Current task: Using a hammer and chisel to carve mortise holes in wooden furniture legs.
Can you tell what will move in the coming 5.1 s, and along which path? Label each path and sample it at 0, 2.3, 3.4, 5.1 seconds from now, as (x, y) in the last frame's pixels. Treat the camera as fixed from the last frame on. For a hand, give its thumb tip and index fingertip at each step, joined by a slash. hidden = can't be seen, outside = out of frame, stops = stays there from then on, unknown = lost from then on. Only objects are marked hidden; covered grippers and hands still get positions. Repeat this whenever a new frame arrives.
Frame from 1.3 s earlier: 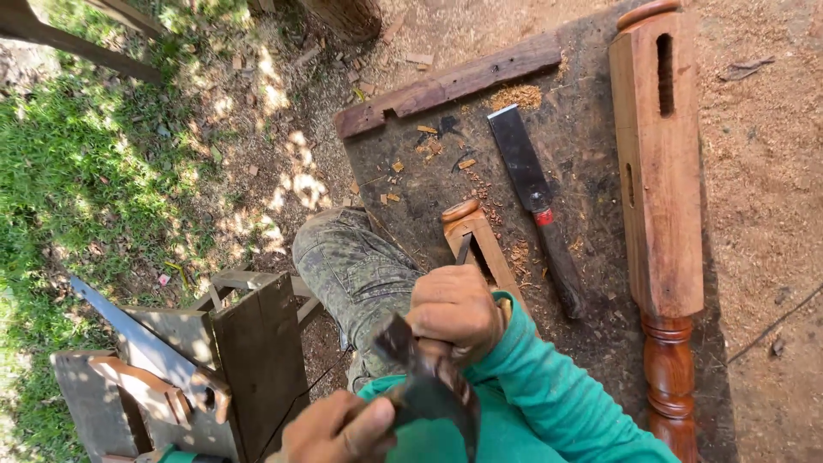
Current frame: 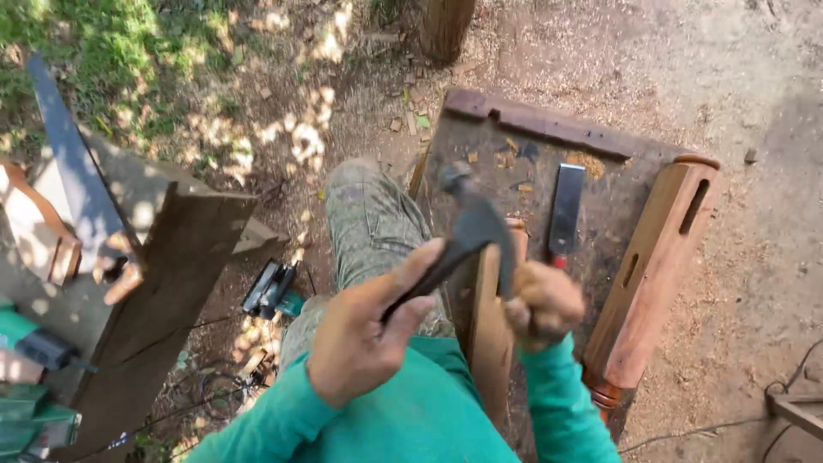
claw hammer: (440, 266) (690, 320) (384, 293) (577, 291)
narrow chisel with wooden handle: (534, 293) (582, 250) (588, 305) (554, 252)
left hand: (426, 307)/(436, 242) (573, 352)/(638, 300) (373, 324)/(379, 282) (526, 340)/(584, 309)
right hand: (509, 295)/(518, 307) (557, 222)/(561, 239) (583, 368)/(574, 366) (555, 254)/(540, 247)

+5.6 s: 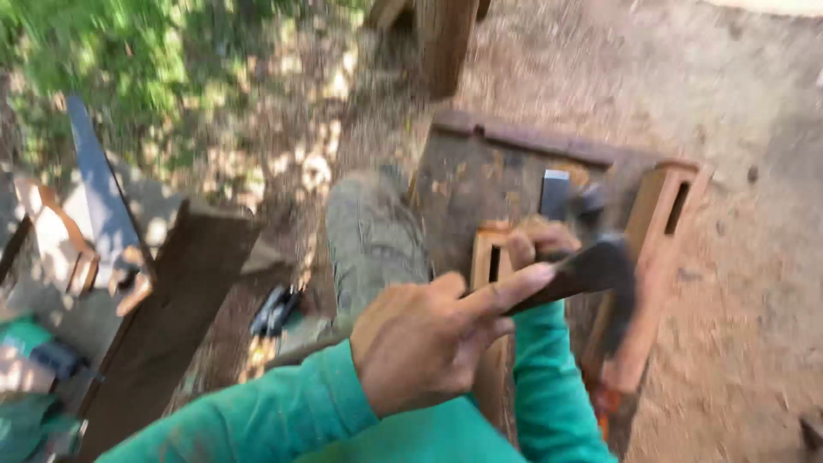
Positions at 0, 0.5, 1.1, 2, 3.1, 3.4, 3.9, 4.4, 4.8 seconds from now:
claw hammer: (553, 286) (557, 325) (368, 282) (379, 270) (391, 263) (389, 260) (379, 251) stops
narrow chisel with wooden handle: (538, 251) (531, 259) (504, 307) (573, 267) (565, 260) stops
wide chisel with red collar: (554, 199) (554, 199) (554, 199) (554, 199) (571, 190) (624, 135) (521, 208) (538, 198) (533, 206)
left hand: (504, 336)/(541, 280) (489, 350)/(535, 300) (362, 307)/(367, 266) (369, 293)/(376, 260) (380, 290)/(380, 252) (382, 282)/(383, 250) (370, 275)/(375, 244) stops
right hand: (513, 239)/(524, 253) (503, 242)/(508, 254) (479, 368)/(489, 371) (551, 323)/(536, 309) (563, 258)/(566, 254) (716, 242)/(688, 183) (425, 288)/(408, 283) (444, 268)/(437, 262) (447, 259)/(444, 243)

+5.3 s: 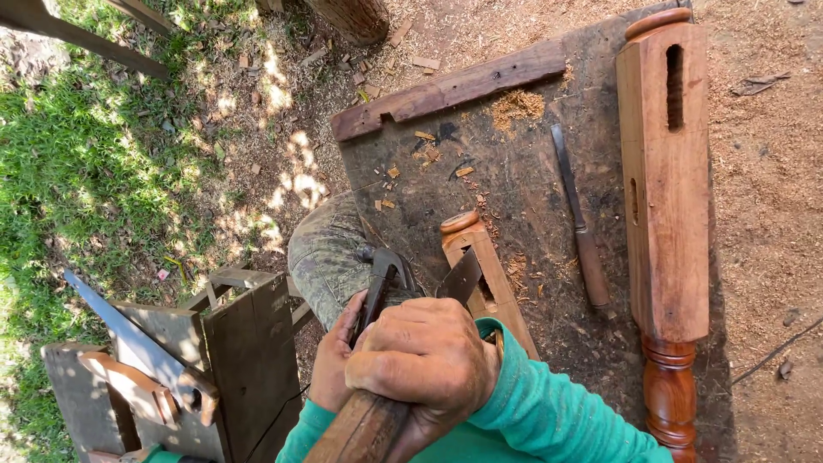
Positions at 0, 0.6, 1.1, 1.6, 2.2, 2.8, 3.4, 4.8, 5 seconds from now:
claw hammer: (374, 296) (374, 297) (373, 296) (373, 296) (374, 297) (358, 311) (249, 411) outside outside
wide chisel with red collar: (440, 315) (449, 321) (450, 320) (450, 320) (451, 317) (443, 319) (441, 321) (521, 199) (492, 208)
left hand: (376, 335)/(373, 292) (374, 331)/(367, 293) (373, 331)/(366, 294) (372, 331)/(365, 294) (372, 332)/(365, 296) (358, 343)/(354, 302) (239, 447)/(251, 414) outside outside
right hand: (345, 440)/(354, 382) (374, 414)/(371, 398) (380, 419)/(374, 399) (384, 419)/(379, 397) (383, 418)/(382, 382) (363, 411)/(373, 391) (368, 397)/(384, 378) (498, 218)/(498, 223) (430, 275)/(435, 234)

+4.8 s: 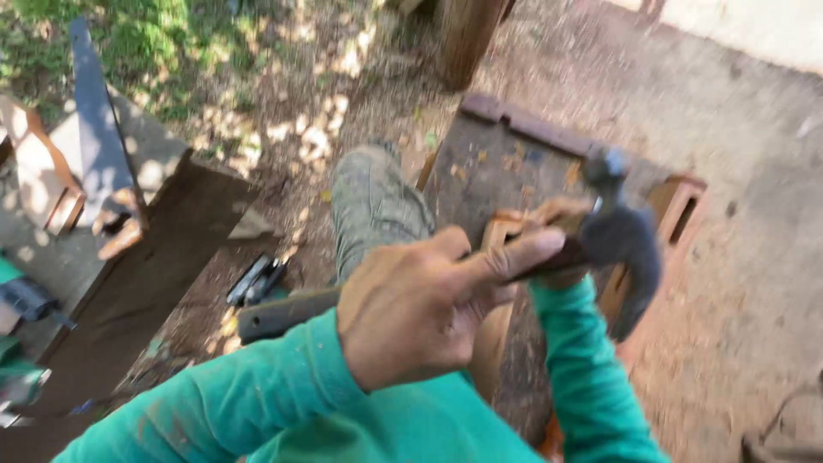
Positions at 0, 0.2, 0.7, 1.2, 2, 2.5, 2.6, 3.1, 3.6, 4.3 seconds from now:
claw hammer: (547, 261) (458, 210) (406, 224) (413, 226) (454, 199) (525, 222) (521, 228) (495, 220) (512, 232) (373, 244)
wide chisel with red collar: (556, 231) (604, 192) (574, 194) (579, 195) (556, 205) (550, 227) (541, 234) (569, 211) (546, 246) (510, 299)
left hand: (506, 292)/(554, 241) (433, 255)/(460, 176) (394, 269)/(403, 202) (403, 274)/(412, 207) (440, 256)/(447, 174) (484, 267)/(529, 200) (473, 276)/(522, 210) (473, 274)/(494, 197) (486, 281)/(510, 200) (370, 291)/(356, 218)
right hand: (561, 221)/(545, 231) (570, 194)/(599, 168) (526, 195)/(541, 196) (531, 191)/(543, 197) (515, 206)/(531, 207) (516, 227)/(534, 211) (514, 237)/(525, 227) (513, 224)/(530, 209) (499, 229)/(522, 192) (454, 308)/(475, 304)

